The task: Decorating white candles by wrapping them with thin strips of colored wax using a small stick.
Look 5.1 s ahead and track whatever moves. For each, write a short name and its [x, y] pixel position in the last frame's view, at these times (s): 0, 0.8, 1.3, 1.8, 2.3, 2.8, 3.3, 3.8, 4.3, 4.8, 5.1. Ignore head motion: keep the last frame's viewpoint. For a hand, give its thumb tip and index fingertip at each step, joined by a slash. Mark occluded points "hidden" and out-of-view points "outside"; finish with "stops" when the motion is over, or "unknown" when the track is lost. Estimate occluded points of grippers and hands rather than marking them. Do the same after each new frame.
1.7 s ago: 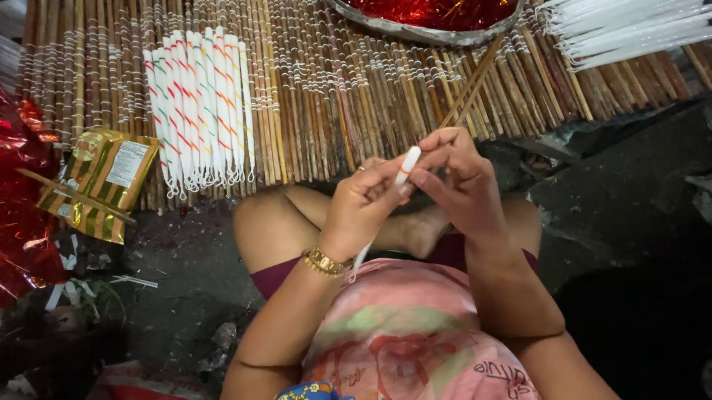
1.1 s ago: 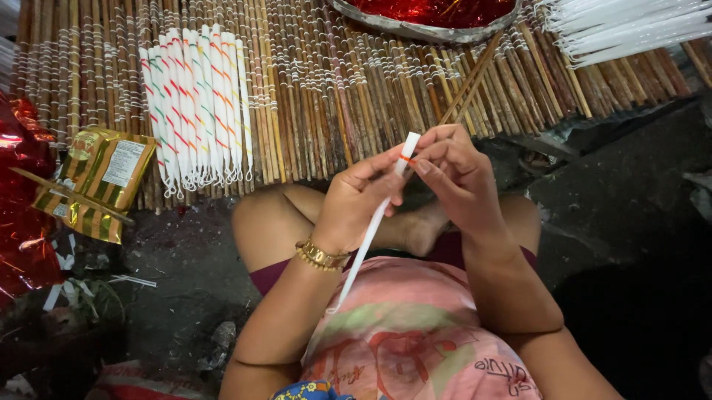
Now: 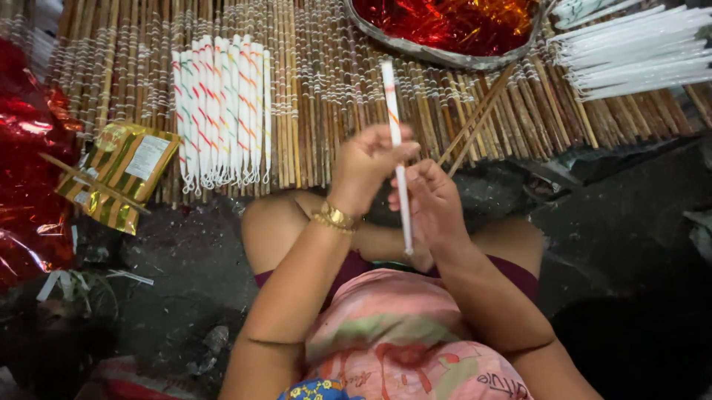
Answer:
white candle with orange spiral stripe: [398, 158] [392, 101] [369, 94] [337, 107] [329, 107] [315, 133] [319, 135] [249, 56] [285, 99] stops
left hand: [406, 141]/[404, 122] [400, 152]/[400, 119] [406, 174]/[402, 133] [411, 186]/[400, 142] [407, 184]/[387, 134] [407, 189]/[401, 157] [403, 188]/[403, 169] [259, 111]/[246, 77] [273, 138]/[257, 128] [423, 167]/[429, 143] [412, 154]/[416, 143]
right hand: [414, 173]/[409, 176] [418, 177]/[418, 182] [425, 173]/[420, 178] [426, 176]/[433, 182] [425, 182]/[437, 185] [426, 179]/[439, 184] [417, 180]/[430, 188] [496, 159]/[506, 167] [501, 157]/[508, 167] [450, 154]/[434, 158] [434, 171]/[419, 157]

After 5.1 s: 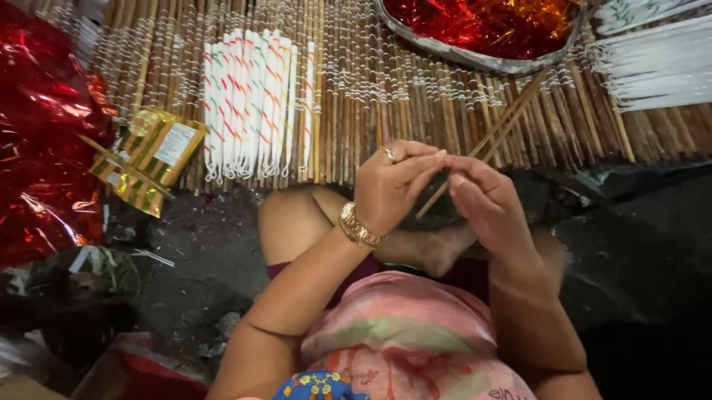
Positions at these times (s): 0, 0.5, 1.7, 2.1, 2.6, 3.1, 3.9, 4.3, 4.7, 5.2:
white candle with orange spiral stripe: hidden hidden hidden hidden [711, 104] [600, 153] [444, 200] [438, 198] [439, 203] [421, 229]
left hand: [436, 162]/[441, 151] [303, 53]/[307, 53] [451, 152]/[455, 127] [434, 176]/[443, 156] [435, 196]/[448, 175] [468, 153]/[478, 131] [450, 202]/[458, 166] [446, 198]/[454, 164] [449, 205]/[458, 172] [437, 194]/[448, 169]
right hand: [458, 180]/[443, 165] [557, 162]/[544, 170] [492, 145]/[486, 147] [659, 96]/[675, 96] [677, 100]/[688, 103] [609, 159]/[599, 158] [480, 199]/[470, 205] [483, 209]/[474, 215] [466, 196]/[466, 203] [480, 215]/[465, 209]

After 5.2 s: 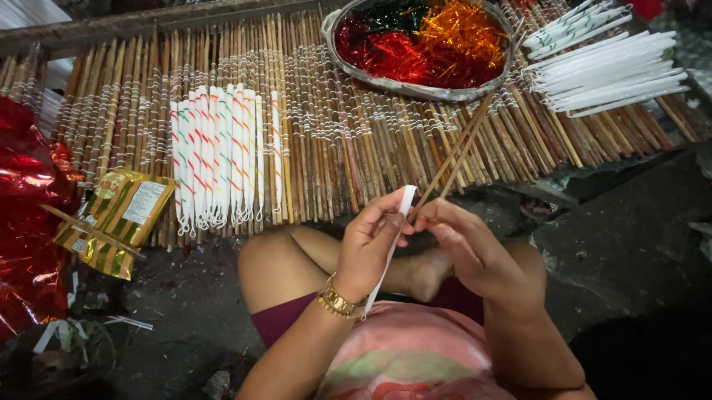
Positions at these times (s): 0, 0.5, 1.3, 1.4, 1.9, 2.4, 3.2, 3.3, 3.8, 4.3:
white candle with orange spiral stripe: [389, 251] [394, 254] [398, 236] [398, 236] [397, 239] [390, 240] [381, 237] [380, 231] [384, 190] [383, 150]
left hand: [399, 217]/[406, 193] [409, 222]/[412, 201] [408, 215]/[411, 191] [409, 216]/[410, 190] [403, 208]/[411, 198] [405, 204]/[410, 174] [394, 186]/[405, 164] [397, 178]/[402, 166] [338, 133]/[356, 124] [389, 176]/[384, 147]
right hand: [435, 231]/[421, 228] [422, 217]/[415, 191] [422, 204]/[428, 202] [422, 205]/[428, 201] [421, 210]/[426, 207] [427, 191]/[425, 193] [424, 183]/[419, 186] [423, 185]/[417, 189] [397, 196]/[392, 200] [405, 193]/[401, 197]

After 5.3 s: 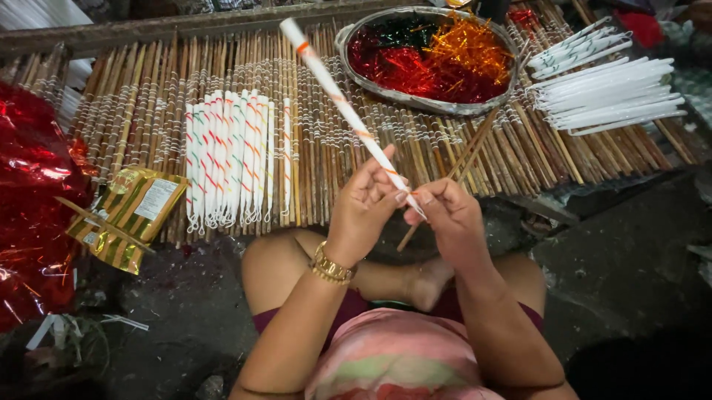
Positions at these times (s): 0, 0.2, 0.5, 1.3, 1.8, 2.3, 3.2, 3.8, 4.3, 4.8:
white candle with orange spiral stripe: [350, 117] [346, 120] [325, 137] [309, 143] [322, 160] [365, 135] [364, 149] stops
white candle with orange spiral stripe: [627, 123] [627, 123] [627, 123] [627, 123] [627, 123] [627, 123] [627, 123] [643, 128] [427, 183] [402, 235]
left hand: [403, 194]/[392, 148] [409, 201]/[392, 151] [406, 205]/[383, 154] [401, 204]/[368, 152] [403, 214]/[402, 183] [372, 180]/[355, 137] [403, 207]/[402, 177] [417, 233]/[421, 201] [412, 157]/[404, 124] [414, 217]/[425, 201]
right hand: [423, 196]/[417, 200] [423, 195]/[426, 199] [424, 198]/[429, 202] [418, 210]/[428, 214] [418, 208]/[429, 210] [498, 180]/[499, 188] [598, 120]/[623, 129] [619, 134]/[622, 151] [433, 238]/[433, 239] [446, 218]/[432, 190]

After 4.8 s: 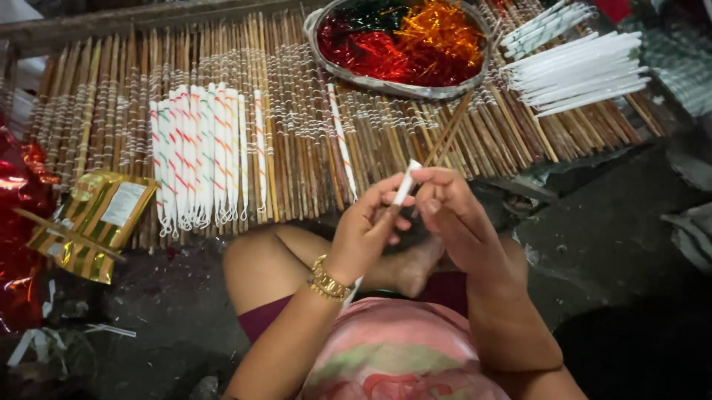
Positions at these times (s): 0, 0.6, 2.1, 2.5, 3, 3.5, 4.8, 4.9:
white candle with orange spiral stripe: [384, 228] [367, 244] [365, 222] [374, 225] [383, 233] [393, 241] [377, 247] [380, 243]
left hand: [398, 207]/[409, 190] [416, 227]/[428, 229] [400, 231]/[396, 223] [398, 202]/[400, 168] [403, 209]/[404, 178] [404, 211]/[407, 187] [399, 207]/[403, 174] [400, 206]/[405, 174]
right hand: [430, 207]/[414, 179] [427, 223]/[414, 151] [412, 227]/[412, 221] [415, 207]/[415, 207] [417, 196]/[423, 195] [417, 202]/[421, 197] [425, 191]/[424, 192] [423, 191]/[422, 192]

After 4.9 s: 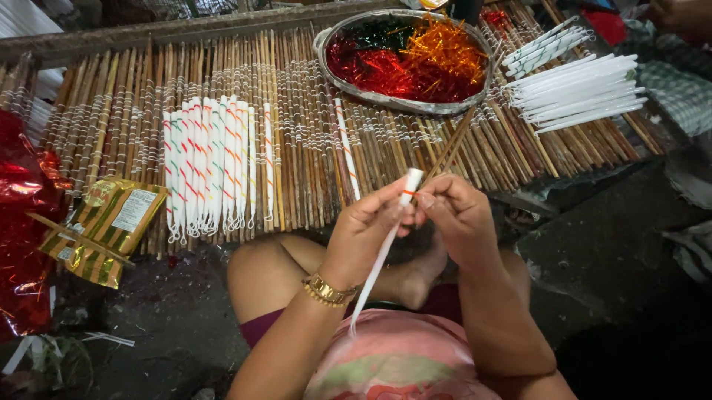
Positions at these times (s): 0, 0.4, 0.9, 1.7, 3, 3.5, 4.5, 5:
white candle with orange spiral stripe: [386, 242] [383, 222] [381, 199] [382, 132] [328, 123] [324, 141] [316, 151] [307, 179]
left hand: [403, 213]/[407, 182] [377, 171]/[398, 159] [336, 146]/[350, 126] [396, 183]/[394, 148] [405, 199]/[374, 137] [407, 204]/[367, 140] [399, 204]/[345, 141] [400, 213]/[404, 182]
right hand: [425, 199]/[424, 200] [414, 202]/[410, 206] [395, 207]/[393, 214] [407, 196]/[409, 196] [419, 194]/[416, 192] [423, 194]/[432, 198] [415, 208]/[415, 205] [413, 204]/[421, 204]

